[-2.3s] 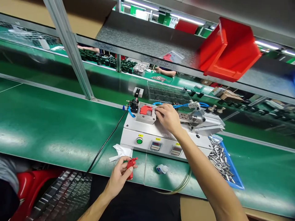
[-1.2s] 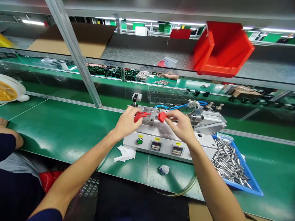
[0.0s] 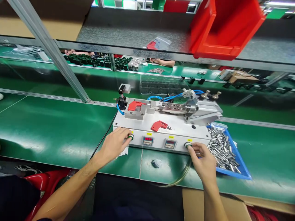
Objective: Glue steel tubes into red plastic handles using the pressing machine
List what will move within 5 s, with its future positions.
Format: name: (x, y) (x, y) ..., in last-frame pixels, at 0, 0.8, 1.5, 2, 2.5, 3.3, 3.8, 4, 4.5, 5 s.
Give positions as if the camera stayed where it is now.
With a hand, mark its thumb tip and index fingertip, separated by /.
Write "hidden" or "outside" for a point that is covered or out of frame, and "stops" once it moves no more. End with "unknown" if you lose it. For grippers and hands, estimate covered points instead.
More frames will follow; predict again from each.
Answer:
small white glue bottle: (156, 163) (156, 163) (156, 163) (156, 163) (156, 163) (154, 167) (158, 173) (157, 173) (156, 174) (156, 171)
right hand: (188, 145)/(189, 144) outside unknown

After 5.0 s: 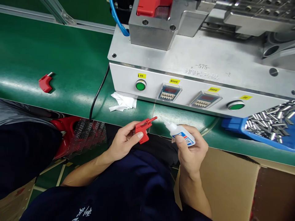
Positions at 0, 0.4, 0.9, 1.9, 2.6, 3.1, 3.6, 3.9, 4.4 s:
red plastic handle: (149, 6) (149, 6) (149, 6) (137, 120) (139, 120) stops
red plastic handle: (143, 130) (139, 121) (140, 122) outside (168, 7) outside outside outside outside
small white glue bottle: (181, 134) (177, 125) (178, 128) stops
left hand: (145, 130)/(148, 124) (144, 123)/(143, 113) (144, 123)/(148, 113) outside outside/(174, 12) (172, 4)/(169, 14) outside outside/(166, 1) outside/(166, 3)
right hand: (175, 131)/(174, 129) (175, 126)/(176, 119) outside (146, 121)/(142, 118) outside/(293, 106) outside outside outside outside/(188, 1)

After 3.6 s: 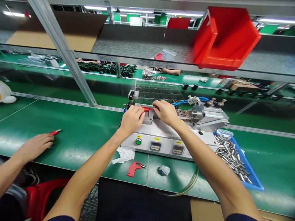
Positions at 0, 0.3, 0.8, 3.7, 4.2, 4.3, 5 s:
right hand: (155, 107)/(152, 106) (155, 107)/(154, 108) (154, 109)/(152, 111) outside unknown

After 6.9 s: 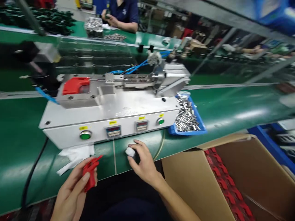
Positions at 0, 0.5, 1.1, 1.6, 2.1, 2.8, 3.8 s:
red plastic handle: (75, 85) (75, 85) (75, 85) (75, 85) (70, 78) (163, 102) (158, 121)
red plastic handle: (90, 173) (84, 171) (77, 168) (26, 122) outside (74, 77) (68, 80)
short steel tube: hidden hidden (197, 98) (98, 73) hidden hidden hidden
right hand: (130, 156)/(127, 149) (186, 118)/(179, 117) (190, 99)/(187, 94) (100, 71)/(97, 75) (84, 69)/(81, 72) (164, 106)/(162, 101) (164, 118)/(161, 114)

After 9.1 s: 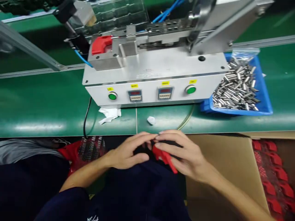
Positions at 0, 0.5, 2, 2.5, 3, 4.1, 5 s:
red plastic handle: (162, 155) (117, 127) (119, 128) (120, 128) (120, 128) (116, 127) (121, 123)
small white glue bottle: (151, 120) (151, 118) (148, 127) (149, 127) (148, 129) (151, 122) (150, 119)
left hand: (147, 156)/(155, 138) (118, 126)/(119, 125) (122, 128)/(121, 123) (122, 129)/(121, 124) (123, 129)/(122, 124) (118, 123)/(119, 122) (122, 121)/(121, 118)
right hand: (165, 151)/(154, 147) (146, 120)/(147, 115) (142, 126)/(145, 129) (143, 126)/(146, 130) (143, 128)/(146, 131) (147, 124)/(146, 118) (222, 81)/(226, 88)

